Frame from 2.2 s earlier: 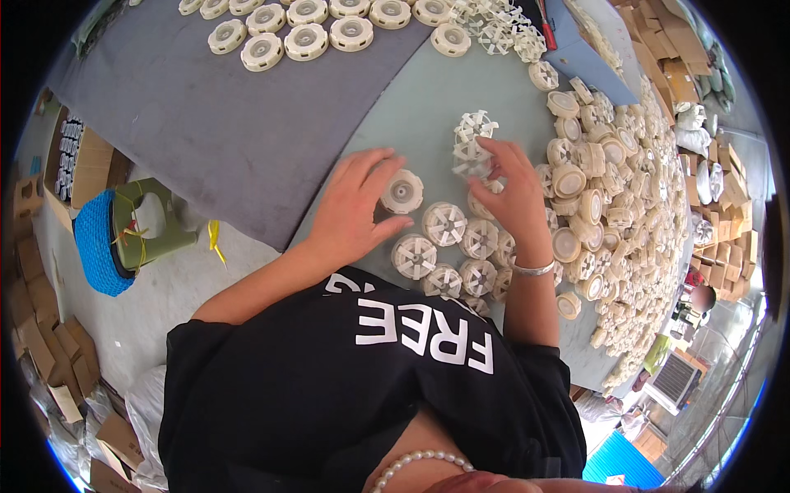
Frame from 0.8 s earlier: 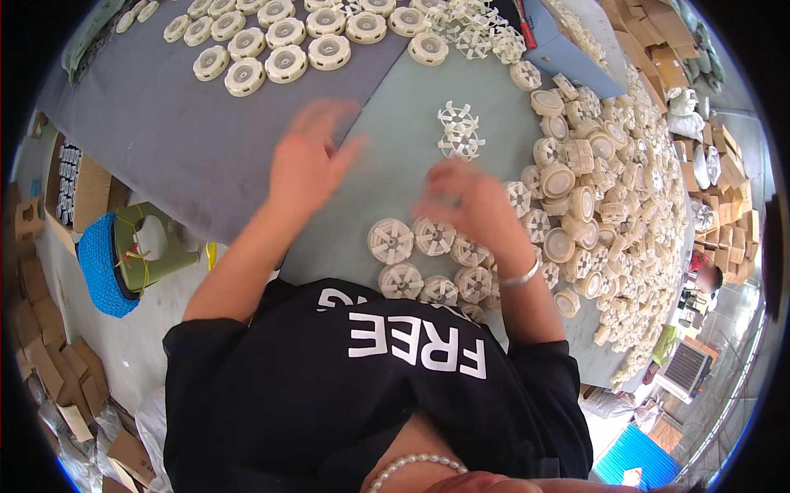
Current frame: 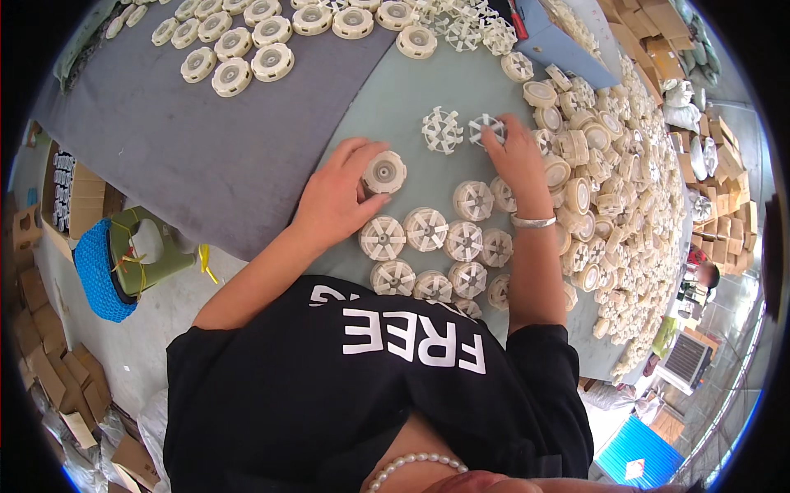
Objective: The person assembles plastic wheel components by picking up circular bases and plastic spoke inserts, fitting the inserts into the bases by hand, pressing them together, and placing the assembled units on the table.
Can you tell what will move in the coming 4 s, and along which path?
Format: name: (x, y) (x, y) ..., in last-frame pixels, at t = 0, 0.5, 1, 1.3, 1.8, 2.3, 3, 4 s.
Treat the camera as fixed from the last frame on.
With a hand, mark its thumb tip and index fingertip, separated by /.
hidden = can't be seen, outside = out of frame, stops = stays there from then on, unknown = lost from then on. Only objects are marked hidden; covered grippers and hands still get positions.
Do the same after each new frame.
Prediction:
cream round wheel base: (384, 173) (381, 172) (396, 196) (417, 210) stops
cream round wheel base: (272, 62) (272, 62) (272, 62) (281, 61) (331, 109) (385, 167) (380, 160) (405, 191)
cream round wheel base: (231, 78) (231, 78) (231, 78) (231, 78) (231, 78) (231, 78) (231, 78) (392, 145)
white spoke insert: (486, 131) (413, 173) (397, 196) (417, 209) stops
white spoke insert: (442, 129) (442, 129) (442, 129) (443, 130) (467, 128) (465, 128) (381, 160) (405, 191)
white spoke insert: (442, 131) (442, 131) (442, 131) (438, 131) (438, 152) (438, 152) hidden (470, 138)
left hand: (381, 199)/(385, 151) (383, 186)/(371, 149) (365, 173)/(354, 130) (292, 75)/(278, 43) (339, 128)/(330, 81) (390, 194)/(391, 145) (372, 163)/(366, 129) (390, 172)/(392, 123)
right hand: (488, 130)/(497, 122) (426, 188)/(404, 149) (415, 218)/(395, 181) (445, 147)/(449, 112) (480, 143)/(485, 120) (474, 150)/(470, 110) (390, 185)/(382, 145) (465, 153)/(479, 122)

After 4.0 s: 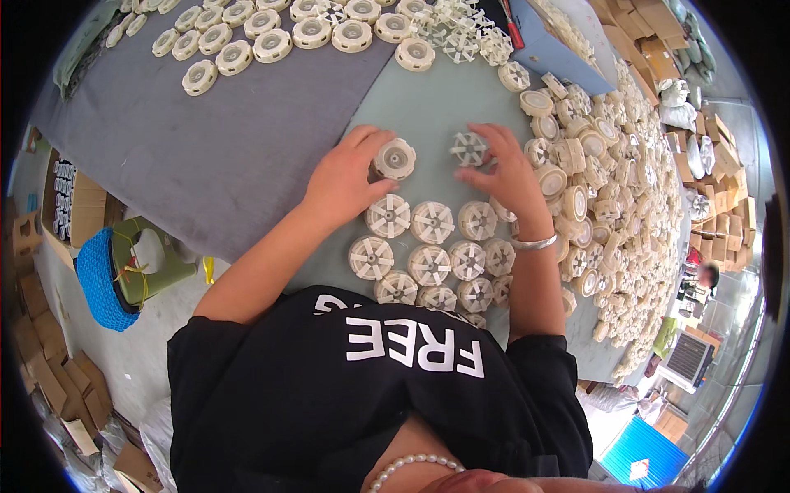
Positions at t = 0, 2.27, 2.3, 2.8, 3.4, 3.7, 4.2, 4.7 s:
cream round wheel base: (388, 216) (388, 216) (388, 216) (388, 216) (388, 216) (388, 216) (388, 216) (403, 189)
cream round wheel base: (394, 159) (402, 190) (404, 188) (434, 269) (420, 254) (499, 224) (652, 226) hidden
white spoke insert: (388, 216) (388, 216) (388, 216) (388, 216) (388, 216) (388, 216) (388, 216) (403, 189)
white spoke insert: (469, 149) (380, 177) (382, 175) (405, 251) (385, 235) (452, 188) hidden hidden
assembled cream wheel: (475, 293) (475, 293) (475, 293) (488, 280) (514, 226) (660, 224) hidden hidden
left hand: (391, 185)/(392, 136) (371, 202)/(387, 155) (375, 188)/(394, 144) (400, 271)/(429, 226) (385, 263)/(413, 218) (452, 237)/(472, 183) (621, 217)/(652, 163) (404, 210)/(440, 178)
right hand: (464, 164)/(478, 133) (445, 334)/(454, 306) (444, 336)/(452, 307) (481, 297)/(501, 271) (509, 244)/(532, 213) (648, 212)/(674, 222) (483, 298)/(496, 278) (487, 236)/(499, 205)

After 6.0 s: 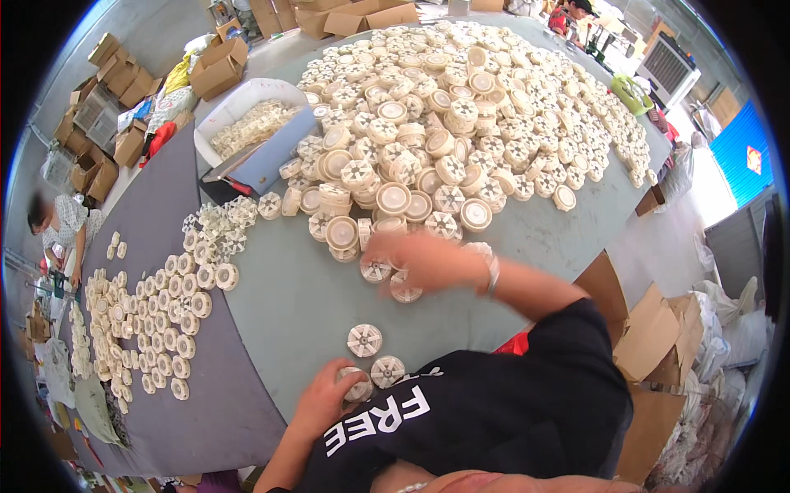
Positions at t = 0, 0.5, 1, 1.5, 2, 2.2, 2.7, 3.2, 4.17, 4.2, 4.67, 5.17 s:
cream round wheel base: (354, 383) (324, 379) (364, 360) (345, 325) (412, 142) hidden hidden hidden hidden hidden hidden hidden
white spoke insert: (352, 383) (320, 380) hidden hidden hidden hidden hidden hidden hidden hidden hidden hidden
assembled cream wheel: (388, 371) (388, 371) (388, 371) (388, 371) (388, 371) (388, 371) (389, 370) (423, 313) hidden hidden hidden hidden
assembled cream wheel: (357, 389) (330, 378) (367, 361) (354, 324) (420, 144) hidden hidden hidden hidden hidden hidden hidden
assembled cream wheel: (436, 264) (436, 264) (430, 281) (399, 259) (474, 96) hidden hidden hidden hidden hidden hidden hidden
assembled cream wheel: (405, 286) (405, 286) (405, 286) (399, 262) (466, 97) hidden hidden hidden hidden hidden hidden hidden
left hand: (355, 403)/(364, 372) (336, 392)/(325, 363) (361, 375)/(366, 343) (359, 341)/(337, 307) (427, 164)/(391, 122) (420, 167)/(389, 123) (373, 294)/(358, 267) (395, 260)/(392, 216) (390, 281)/(388, 264) (380, 296)/(379, 283) (362, 442)/(369, 422) unknown
right hand: (385, 289)/(365, 260) (380, 382)/(351, 357) (426, 294)/(422, 256) (400, 267)/(401, 234) (455, 109)/(481, 90) (472, 119)/(493, 100) (403, 368)/(397, 350) (440, 334)/(416, 306) (508, 138)/(507, 133) (514, 137)/(513, 133) (389, 246)/(380, 242) (352, 291)/(348, 285)

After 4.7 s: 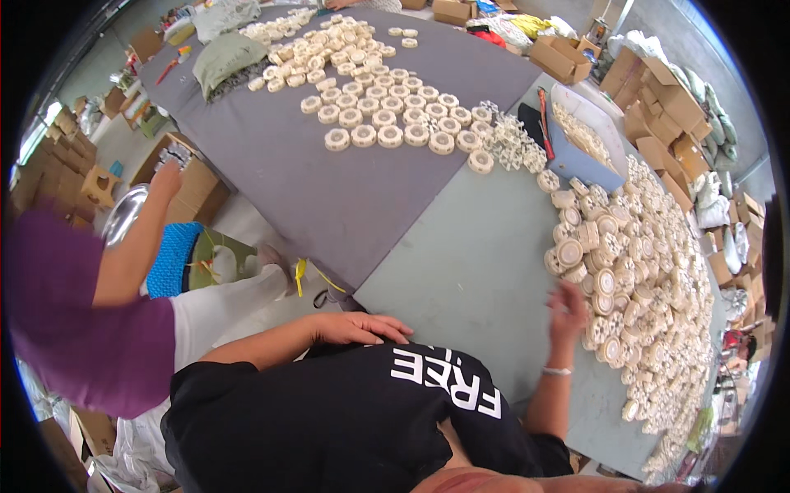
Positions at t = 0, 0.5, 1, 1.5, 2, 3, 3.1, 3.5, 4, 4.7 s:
cream round wheel base: hidden hidden hidden hidden hidden (524, 258) (524, 258) (524, 258) (524, 258) (517, 277)
white spoke insert: hidden hidden hidden hidden hidden hidden hidden hidden (517, 298) (521, 334)
cream round wheel base: (480, 160) (480, 160) (480, 160) (480, 160) (418, 250) stops
cream round wheel base: hidden hidden hidden hidden (457, 192) (485, 228) stops
right hand: (557, 295)/(559, 285) (509, 279)/(512, 273) (475, 141)/(481, 133) (434, 128)/(443, 109) (449, 178)/(453, 157) (504, 191)/(508, 163) (520, 189)/(527, 171) (510, 228)/(526, 202) (524, 321)/(522, 292) (517, 349)/(529, 322)

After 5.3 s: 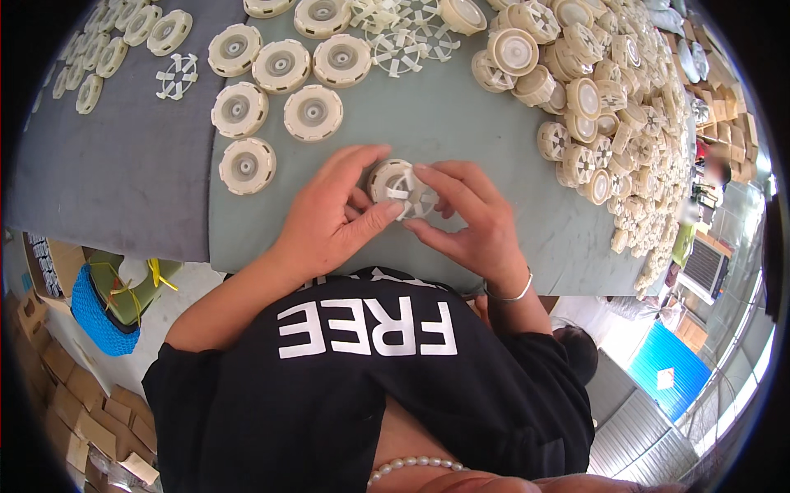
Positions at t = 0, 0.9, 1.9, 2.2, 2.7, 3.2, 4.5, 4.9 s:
cream round wheel base: (312, 113) (344, 134) (373, 184) (377, 178) hidden hidden hidden hidden
white spoke insert: (397, 51) (400, 57) (385, 189) (377, 178) hidden hidden hidden hidden
cream round wheel base: (247, 166) (247, 166) (247, 166) (247, 166) (249, 168) (373, 196) (400, 191) hidden
white spoke insert: hidden hidden hidden hidden hidden (450, 175) (403, 189) hidden
cream round wheel base: (341, 60) (341, 60) (341, 60) (341, 60) (341, 60) (341, 60) (341, 60) (325, 84)
left hand: (395, 212)/(382, 150) (346, 170)/(347, 109) (366, 206)/(373, 141) (369, 192)/(372, 131) (271, 198)/(233, 146) (374, 230)/(386, 161) (371, 218)/(358, 147) (333, 111)/(323, 51)
right hand: (415, 221)/(418, 169) (413, 84)/(413, 58) (411, 208)/(395, 161) (400, 203)/(378, 160) (500, 83)/(510, 55) (463, 166)/(467, 161) (409, 214)/(413, 144) (480, 138)/(501, 89)

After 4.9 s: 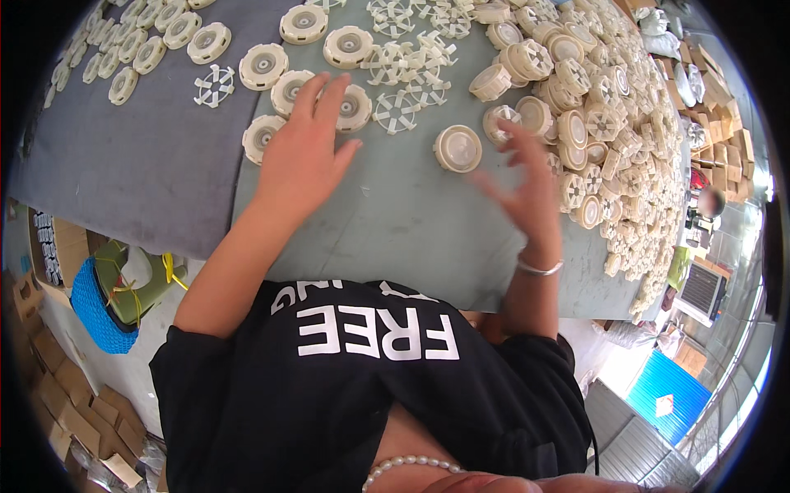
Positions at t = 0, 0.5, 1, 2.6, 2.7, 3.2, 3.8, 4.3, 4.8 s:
cream round wheel base: (351, 108) (363, 173) (372, 174) (394, 223) (394, 223) (394, 223) (382, 221) (381, 221) hidden
assembled cream wheel: (458, 148) (408, 161) hidden (446, 53) stops
white spoke insert: hidden hidden hidden (465, 162) (463, 166) (487, 153) (426, 207) (395, 219) hidden
white spoke insert: hidden hidden hidden (460, 152) (458, 154) (431, 108) (401, 90) stops
left hand: (352, 134)/(348, 79) (366, 205)/(359, 147) (364, 206)/(365, 151) (436, 168)/(452, 148) (437, 163)/(454, 142) (417, 122)/(420, 100) (380, 233)/(389, 197) (386, 237)/(390, 190) (293, 173)/(266, 129)
right hand: (480, 166)/(500, 121) (409, 187)/(415, 141) (414, 77)/(439, 41) (447, 176)/(482, 139) (447, 173)/(482, 138) (452, 171)/(490, 135) (424, 228)/(432, 176) (407, 245)/(400, 198) (544, 167)/(569, 145)

